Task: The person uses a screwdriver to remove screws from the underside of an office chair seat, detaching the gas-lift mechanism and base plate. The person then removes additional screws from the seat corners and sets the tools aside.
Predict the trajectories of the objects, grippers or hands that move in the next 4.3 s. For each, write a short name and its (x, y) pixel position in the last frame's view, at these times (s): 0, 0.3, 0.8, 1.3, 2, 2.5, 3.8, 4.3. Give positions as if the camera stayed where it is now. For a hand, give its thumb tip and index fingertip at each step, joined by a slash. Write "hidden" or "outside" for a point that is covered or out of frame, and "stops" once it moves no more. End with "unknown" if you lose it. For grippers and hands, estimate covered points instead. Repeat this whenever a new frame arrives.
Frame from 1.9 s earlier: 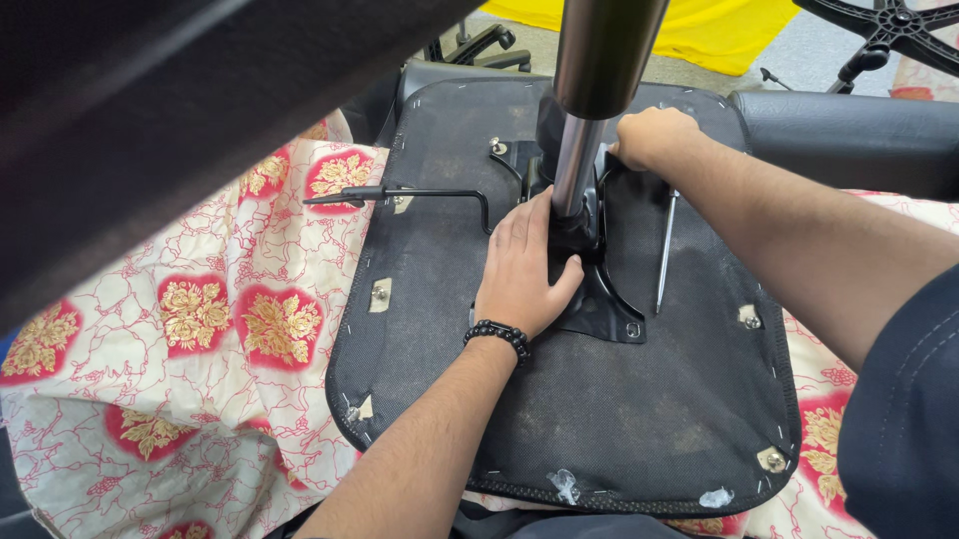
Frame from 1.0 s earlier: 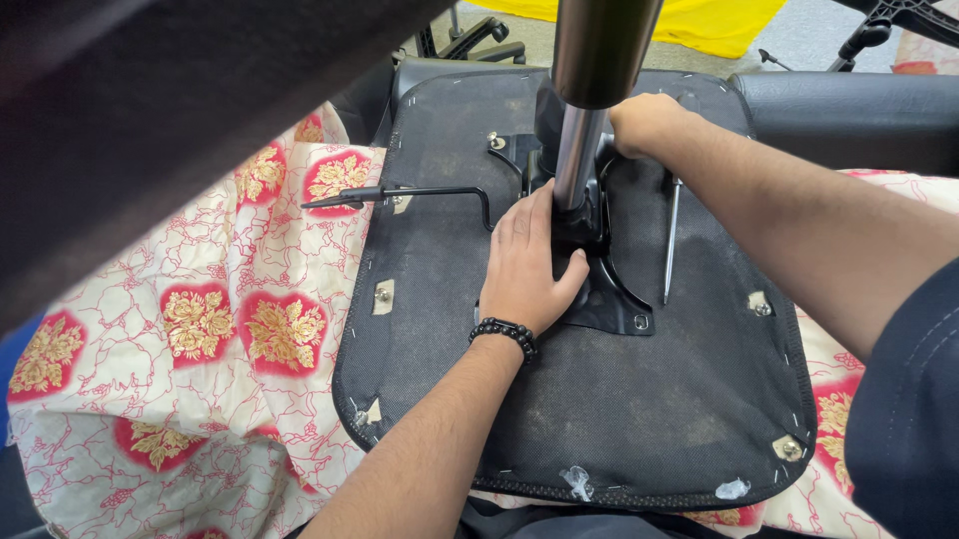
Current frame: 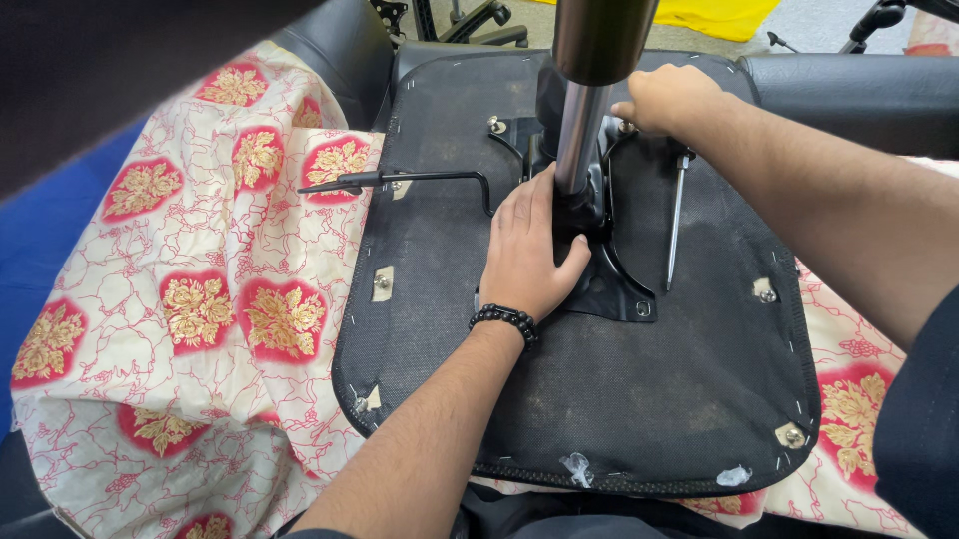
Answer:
right hand: (619, 110)/(648, 98) (617, 117)/(645, 113) (613, 121)/(643, 102) (620, 126)/(630, 108) (625, 127)/(631, 116) (622, 119)/(635, 121) (637, 121)/(616, 116) (614, 126)/(618, 110)

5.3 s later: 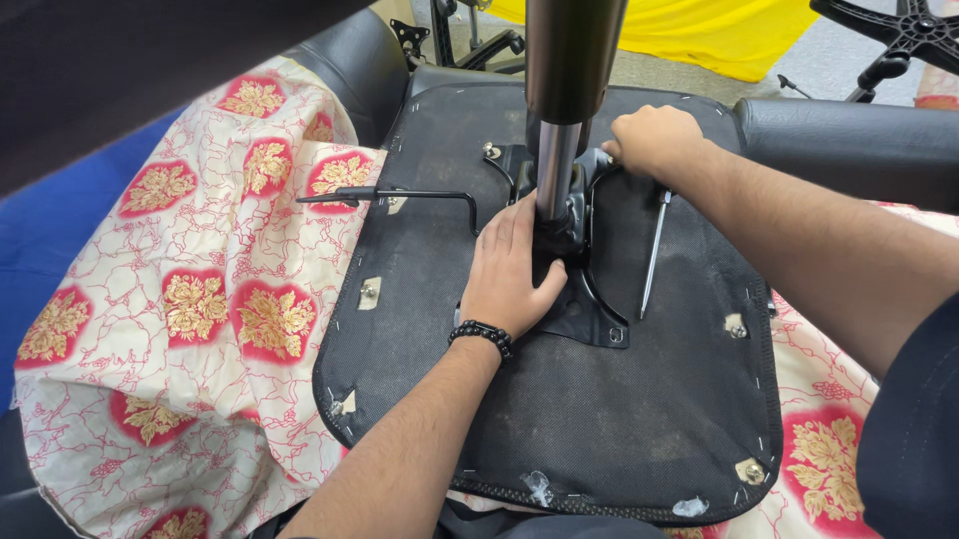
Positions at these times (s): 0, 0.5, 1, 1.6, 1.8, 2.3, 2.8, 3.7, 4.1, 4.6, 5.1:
brass screw with washer: hidden hidden (617, 159) (611, 154) (615, 151) (708, 184) outside hidden hidden hidden hidden
left hand: (557, 267)/(529, 192) (558, 267)/(530, 193) (558, 266)/(530, 195) (556, 298)/(522, 225) (560, 306)/(520, 232) (552, 306)/(523, 237) (565, 317)/(536, 246) (518, 291)/(491, 259) (510, 271)/(500, 246) (512, 267)/(504, 251) (497, 161)/(493, 158)
right hand: (608, 152)/(633, 148) (616, 158)/(629, 149) (662, 137)/(646, 144) (606, 157)/(637, 143) (611, 153)/(645, 130) (706, 168)/(711, 179) outside (681, 289)/(663, 287) (567, 295)/(605, 286) (589, 298)/(604, 302) (591, 305)/(600, 303)

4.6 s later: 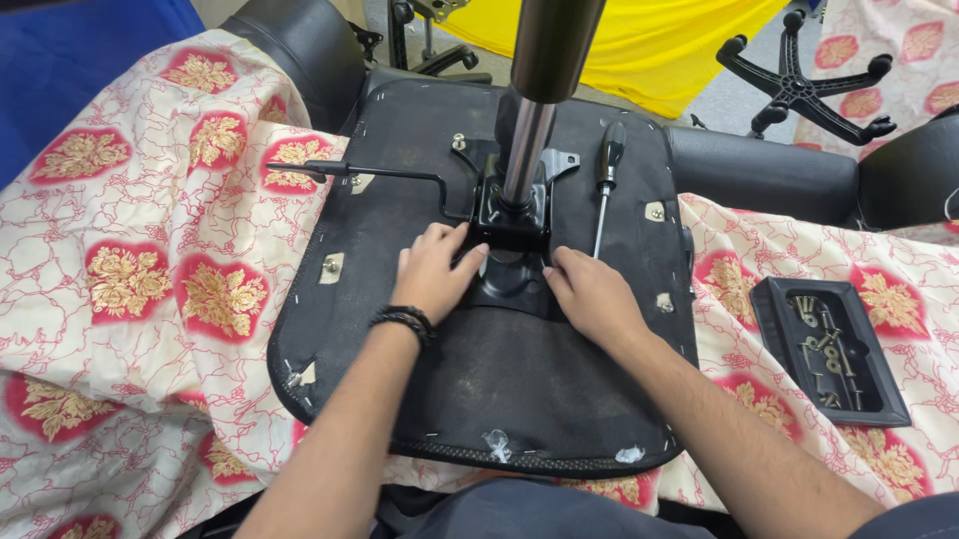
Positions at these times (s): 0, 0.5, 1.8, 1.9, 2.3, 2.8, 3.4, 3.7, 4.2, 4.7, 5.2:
brass screw with washer: (458, 142) (460, 146) (449, 140) (446, 133) (452, 183) (587, 304) (756, 330) (794, 333) hidden hidden hidden
left hand: (478, 239)/(468, 226) (462, 143)/(457, 142) (453, 136)/(446, 137) (452, 127)/(445, 129) (453, 171)/(455, 170) (596, 301)/(588, 291) (780, 328)/(767, 316) (811, 332)/(801, 318) (828, 330)/(819, 321) (755, 316)/(753, 307) (527, 272)/(503, 257)
right hand: (547, 269)/(559, 275) (549, 274)/(557, 273) (551, 270)/(559, 270) (552, 270)/(559, 270) (555, 274)/(560, 267) (598, 327)/(595, 300) (793, 346)/(768, 324) (841, 346)/(817, 329) (897, 310)/(889, 296) (847, 300)/(838, 292) (698, 313)/(688, 307)

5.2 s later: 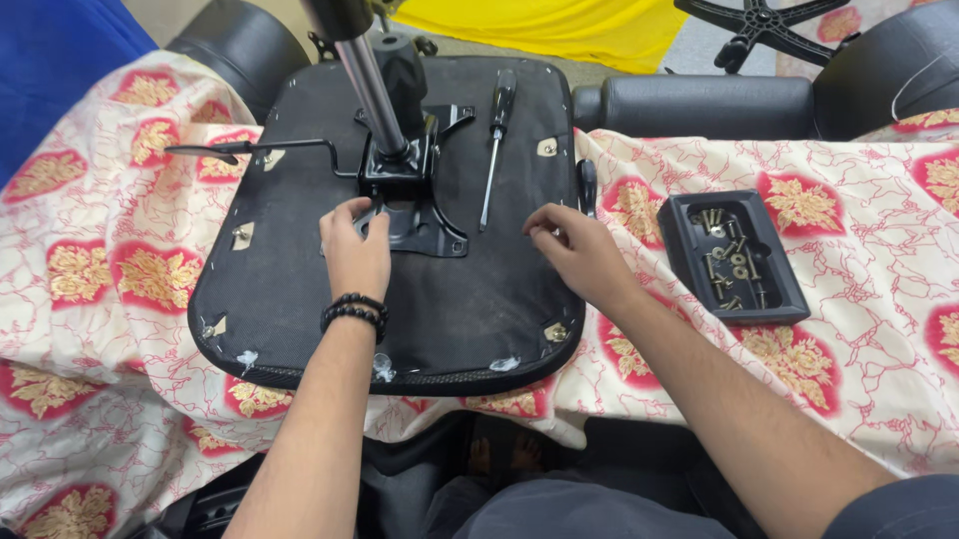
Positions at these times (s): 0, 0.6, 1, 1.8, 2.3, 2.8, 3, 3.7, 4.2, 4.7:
chair mechanism with gas-lift cylinder: (393, 147) (393, 147) (393, 147) (387, 108) (381, 101) (376, 94) (373, 91) (315, 101) (165, 107) (78, 117)
left hand: (383, 214)/(365, 204) (382, 197)/(359, 187) (380, 183)/(359, 180) (371, 180)/(359, 177) (369, 219)/(345, 194) (341, 217)/(331, 212) (342, 218)/(330, 213) (279, 206)/(235, 210) (161, 203)/(97, 213) (64, 193)/(20, 199)
right hand: (534, 235)/(529, 231) (440, 208)/(443, 197) (407, 159)/(452, 152) (371, 124)/(384, 89) (354, 95)/(371, 98) (346, 91)/(366, 105) (350, 96)/(362, 103) (309, 90)/(318, 89) (152, 83)/(162, 81) (50, 75)/(69, 80)

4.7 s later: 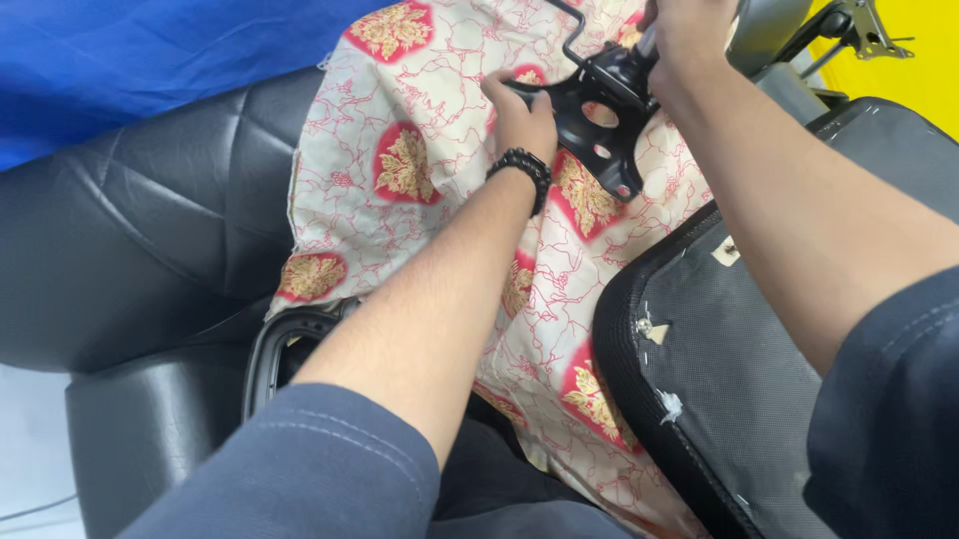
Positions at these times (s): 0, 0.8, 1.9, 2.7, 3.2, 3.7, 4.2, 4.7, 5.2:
chair mechanism with gas-lift cylinder: (644, 52) (636, 63) (633, 89) (637, 117) stops
left hand: (542, 96)/(508, 73) (548, 141)/(498, 93) (594, 205)/(565, 147) (660, 313)/(623, 258) (709, 363)/(704, 318) outside/(958, 528) outside outside outside
right hand: outside/(663, 5) (627, 24)/(635, 31) (633, 114)/(655, 82) (818, 417)/(801, 391) outside outside outside outside outside

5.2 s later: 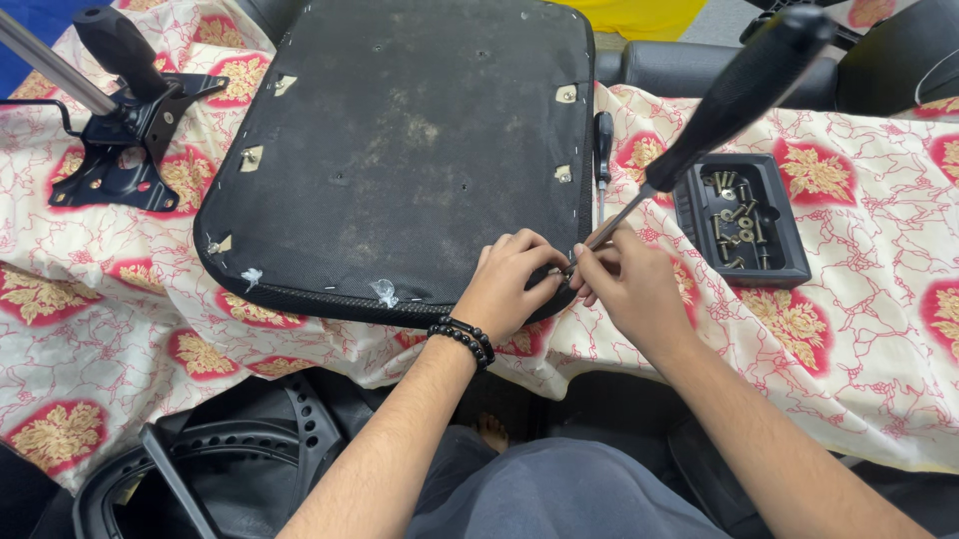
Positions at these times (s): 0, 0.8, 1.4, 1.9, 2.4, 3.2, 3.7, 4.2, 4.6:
long black-handled screwdriver: (656, 180) (589, 197) (631, 182) (657, 188) (610, 180) (587, 162) (596, 184) (639, 182) (643, 175)
left hand: (558, 278)/(564, 269) (557, 274)/(558, 262) (565, 275)/(564, 263) (566, 280)/(565, 268) (562, 279)/(557, 268) (562, 289)/(558, 271) (561, 290)/(551, 273) (566, 296)/(561, 269) (569, 292)/(551, 274)
right hand: (578, 253)/(586, 257) (556, 253)/(565, 254) (574, 237)/(574, 244) (619, 189)/(598, 165) (602, 192)/(573, 183) (620, 160)/(597, 154) (646, 153)/(582, 169) (686, 140)/(614, 166) (707, 145)/(631, 160)

